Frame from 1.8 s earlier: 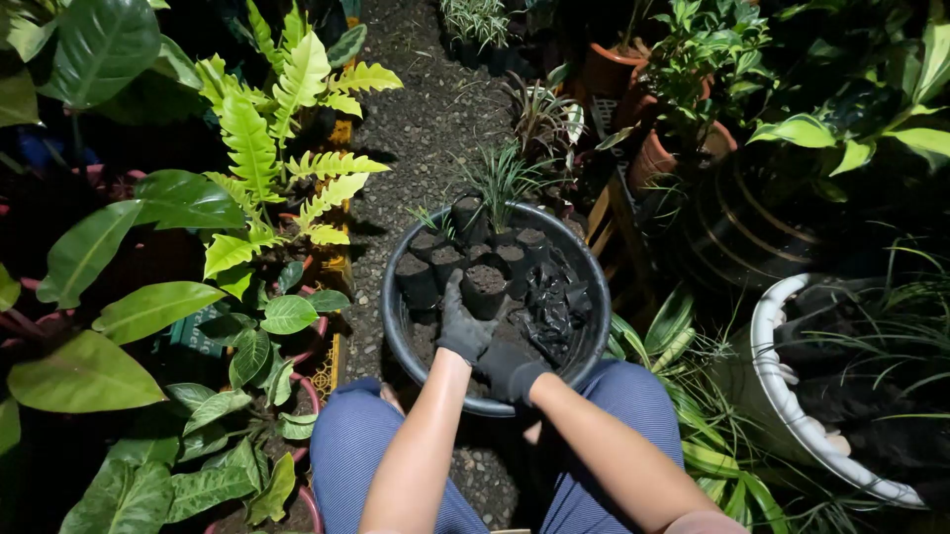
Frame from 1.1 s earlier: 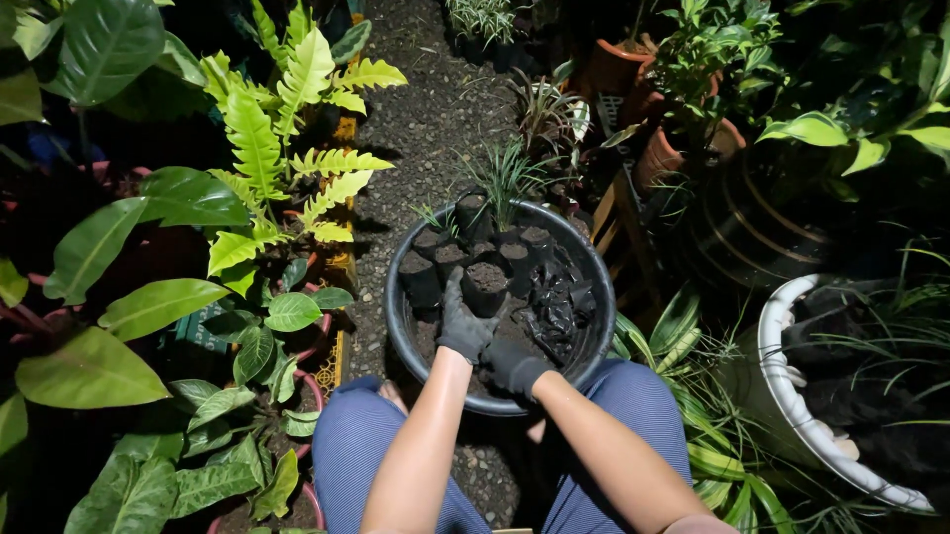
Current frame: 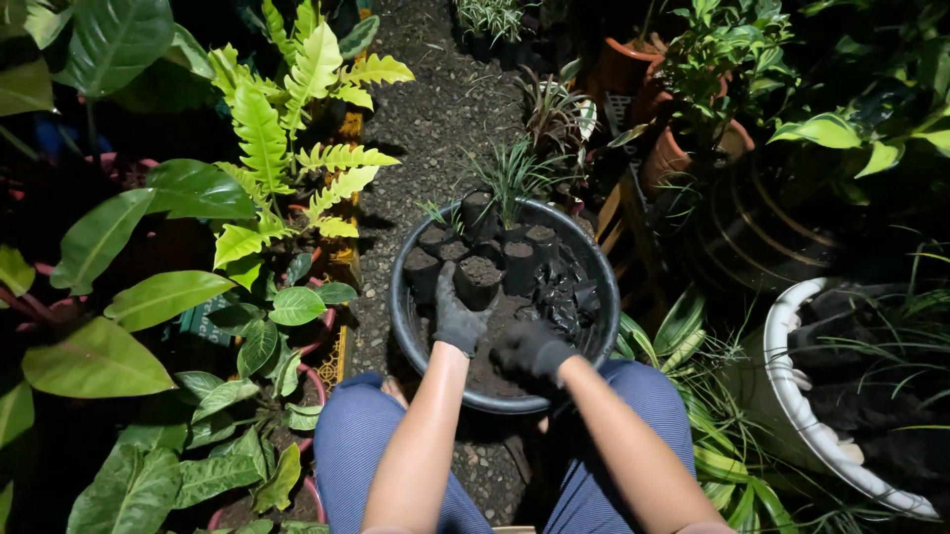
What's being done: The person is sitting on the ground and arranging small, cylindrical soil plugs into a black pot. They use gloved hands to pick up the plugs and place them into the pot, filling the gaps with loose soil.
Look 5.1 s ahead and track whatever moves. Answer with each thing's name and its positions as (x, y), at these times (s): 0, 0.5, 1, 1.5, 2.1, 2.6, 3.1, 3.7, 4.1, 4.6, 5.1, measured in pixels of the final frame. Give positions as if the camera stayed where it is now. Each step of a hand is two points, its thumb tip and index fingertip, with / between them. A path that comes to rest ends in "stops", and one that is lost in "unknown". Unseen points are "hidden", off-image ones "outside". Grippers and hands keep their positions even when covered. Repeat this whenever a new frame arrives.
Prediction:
soil-filled black nursery bag: (477, 280) (487, 290) (485, 284) (506, 278) (505, 275) (507, 282) (485, 265) (500, 270) (489, 272) (477, 288) (497, 295)
left hand: (444, 264)/(465, 266) (464, 269)/(484, 266) (453, 264)/(471, 268) (452, 279)/(481, 280) (470, 249)/(494, 280) (465, 249)/(493, 279) (454, 254)/(481, 247) (480, 244)/(498, 257) (464, 249)/(486, 258) (458, 264)/(468, 273) (477, 273)/(494, 277)
right hand: (502, 356)/(506, 353) (502, 278)/(505, 258) (514, 324)/(522, 275) (493, 311)/(528, 244) (475, 305)/(526, 251) (480, 308)/(535, 248) (509, 277)/(523, 263) (476, 341)/(475, 328) (478, 359)/(480, 353) (539, 265)/(535, 296) (531, 252)/(528, 254)

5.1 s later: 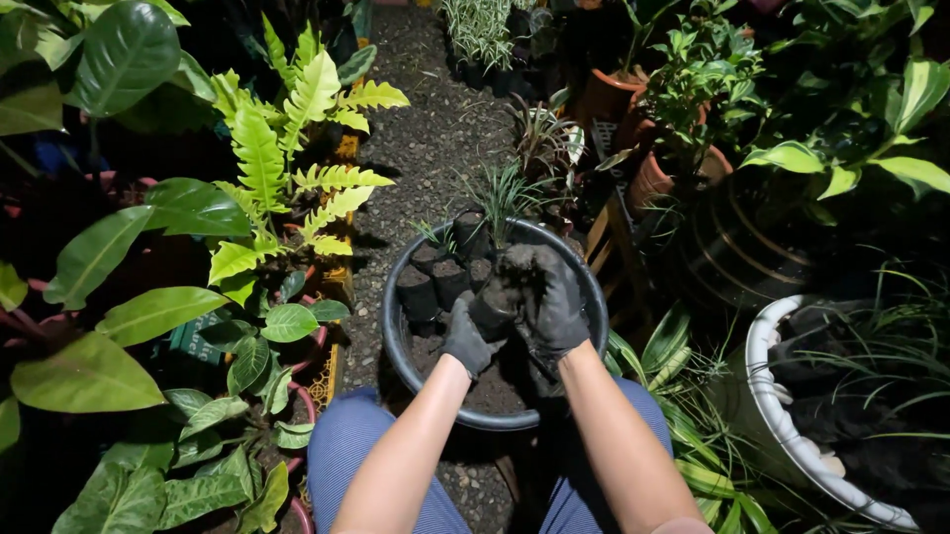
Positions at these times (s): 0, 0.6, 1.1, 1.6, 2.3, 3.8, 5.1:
soil-filled black nursery bag: (491, 309) (486, 296) (492, 298) (492, 300) (495, 301) (489, 295) (510, 294)
left hand: (473, 287)/(489, 292) (461, 281)/(479, 281) (465, 275)/(485, 281) (458, 291)/(480, 287) (465, 284)/(479, 290) (453, 280)/(474, 295) (469, 286)/(486, 300)
right hand: (524, 266)/(522, 268) (510, 323)/(506, 317) (479, 371)/(484, 366) (540, 276)/(534, 303) (527, 286)/(520, 265) (500, 319)/(514, 263) (488, 323)/(522, 263)

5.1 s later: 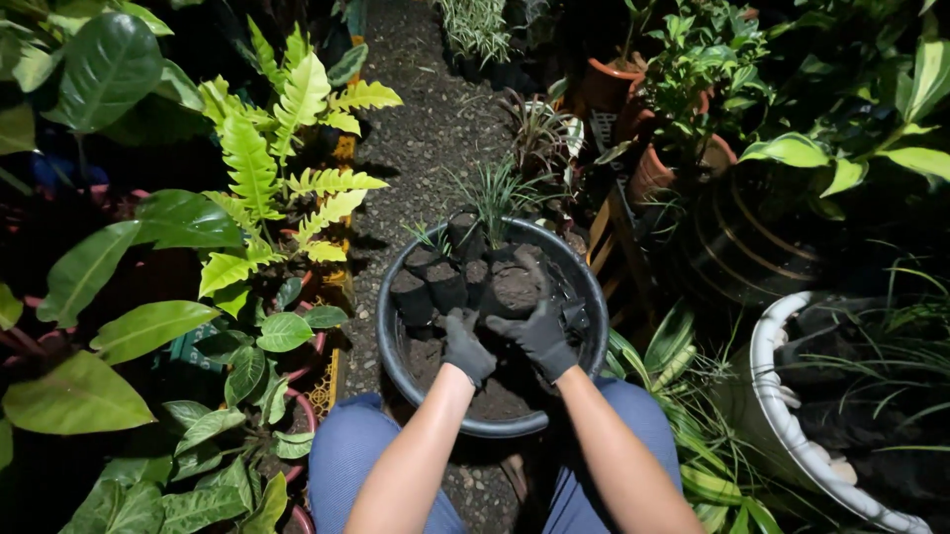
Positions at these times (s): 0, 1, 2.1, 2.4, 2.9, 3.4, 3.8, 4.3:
soil-filled black nursery bag: (511, 294) (503, 293) (497, 299) (512, 291) (500, 298) (492, 299) (514, 284) (411, 327)
left hand: (469, 287)/(486, 301) (461, 291)/(481, 300) (475, 281)/(490, 290) (462, 281)/(486, 289) (464, 273)/(482, 292) (451, 286)/(477, 279) (338, 262)/(351, 254) (339, 276)/(361, 259)
right hand: (488, 325)/(522, 261) (482, 322)/(517, 262) (467, 326)/(521, 263) (480, 306)/(542, 265) (476, 321)/(517, 273) (473, 325)/(513, 279) (491, 300)/(530, 265) (398, 348)/(425, 305)

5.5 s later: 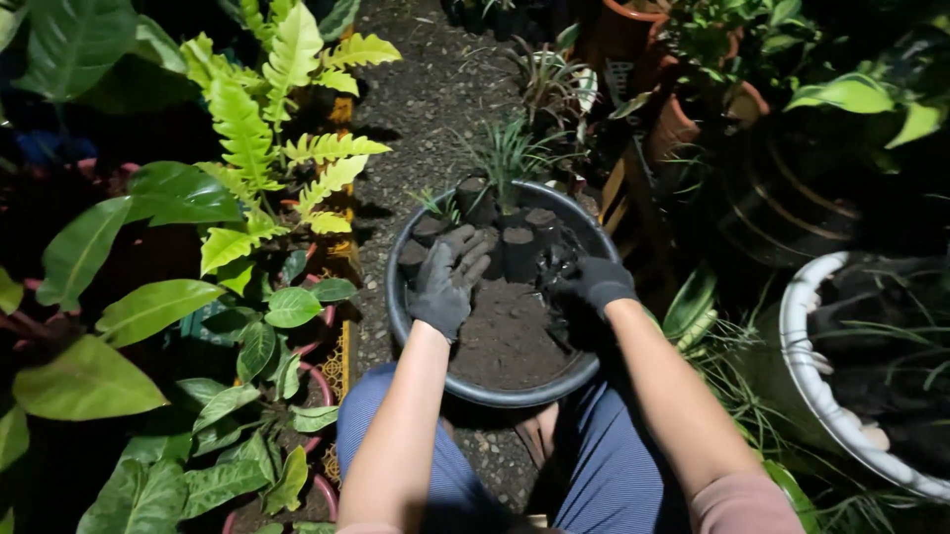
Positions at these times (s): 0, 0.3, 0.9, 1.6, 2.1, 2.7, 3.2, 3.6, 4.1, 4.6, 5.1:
crumpled black plastic nursery bag: (561, 276) (556, 268) (534, 255) (511, 267) (519, 269) (538, 256) (532, 241) (533, 244) (531, 244) (524, 251) (517, 259)
left hand: (452, 237)/(465, 229) (477, 242)/(483, 235) (500, 262)/(496, 255) (493, 261)/(486, 265) (492, 259)/(492, 263) (511, 264)/(507, 229) (489, 250)/(488, 234) (488, 246)/(489, 232) (508, 253)/(485, 235) (493, 262)/(488, 249) (477, 264)/(475, 254)
right hand: (570, 275)/(577, 278) (571, 273)/(574, 275) (570, 242)/(570, 240) (531, 260)/(544, 235) (538, 252)/(532, 245) (573, 236)/(571, 215) (578, 239)/(578, 221) (585, 241)/(578, 234) (567, 243)/(574, 234) (562, 247)/(565, 223) (535, 280)/(545, 256)

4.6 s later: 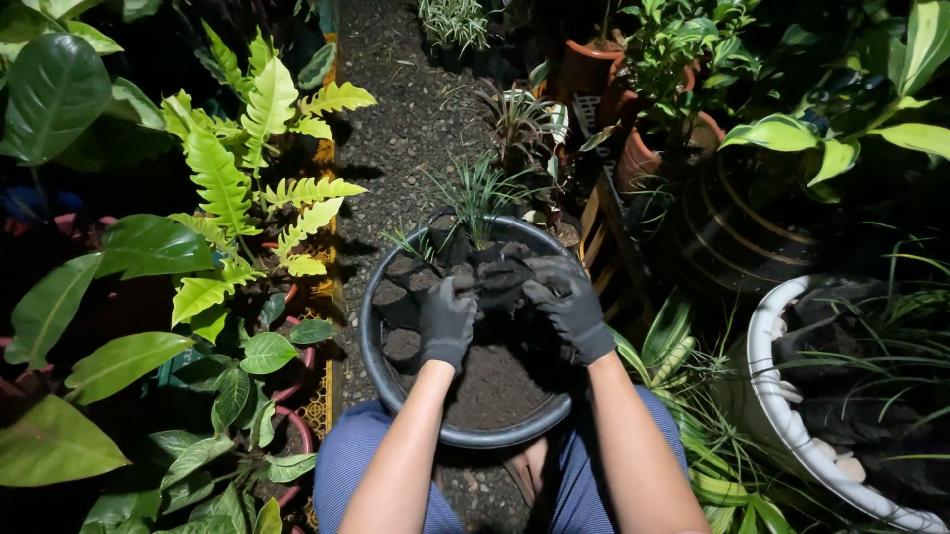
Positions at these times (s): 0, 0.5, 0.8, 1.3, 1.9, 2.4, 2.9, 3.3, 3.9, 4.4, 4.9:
crumpled black plastic nursery bag: (499, 283) (495, 290) (492, 294) (494, 296) (509, 284) (499, 285) (492, 300) (494, 308) (497, 306) (486, 292) (493, 293)
left hand: (470, 294)/(466, 282) (456, 297)/(454, 287) (441, 282)/(444, 285) (449, 288)/(451, 285) (491, 294)/(485, 275) (494, 300)/(486, 283) (482, 298)/(483, 297) (467, 285)/(473, 289) (487, 292)/(478, 287) (464, 298)/(459, 303) (474, 292)/(462, 292)
right hand: (533, 280)/(535, 256) (512, 312)/(520, 287) (537, 283)/(539, 264) (537, 284)/(537, 264) (523, 286)/(531, 276) (510, 272)/(514, 265) (501, 283)/(503, 267) (500, 300)/(496, 280) (506, 292)/(508, 275) (510, 289)/(510, 272) (511, 277)/(511, 265)

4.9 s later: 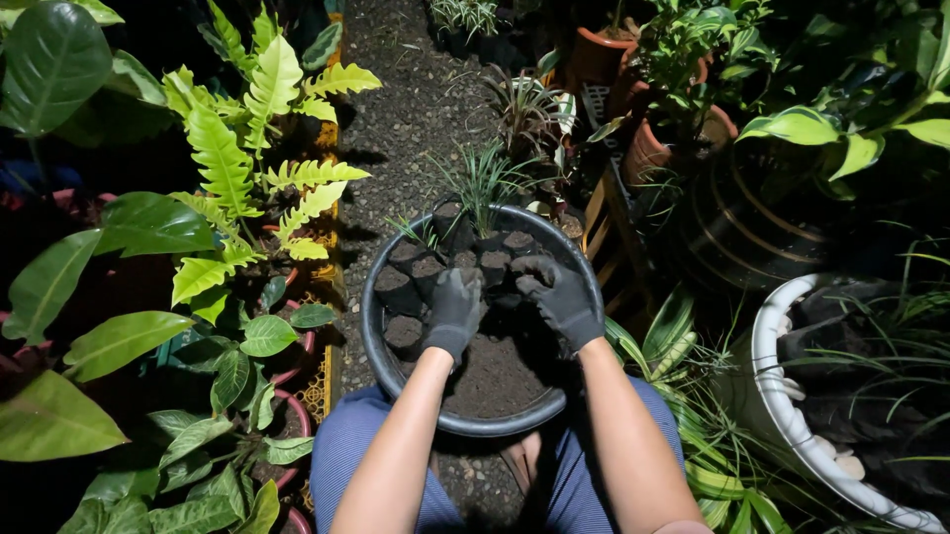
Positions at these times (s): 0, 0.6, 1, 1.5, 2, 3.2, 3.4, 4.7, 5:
crumpled black plastic nursery bag: (499, 288) (500, 294) (495, 305) (495, 306) (469, 297) (483, 320) (487, 321) (475, 317) (476, 316)
left hand: (479, 286)/(468, 286) (483, 297)/(487, 281) (477, 302)/(471, 293) (481, 291)/(482, 289) (449, 289)/(446, 281) (473, 313)/(475, 300) (481, 318)/(483, 303) (472, 306)/(469, 288) (472, 303)/(474, 289)
right hand: (518, 272)/(518, 260) (507, 283)/(507, 261) (514, 291)/(503, 276) (504, 310)/(498, 290) (513, 297)/(510, 283) (499, 333)/(498, 317) (501, 317)/(495, 296) (486, 398)/(484, 383) (458, 395)/(455, 379)

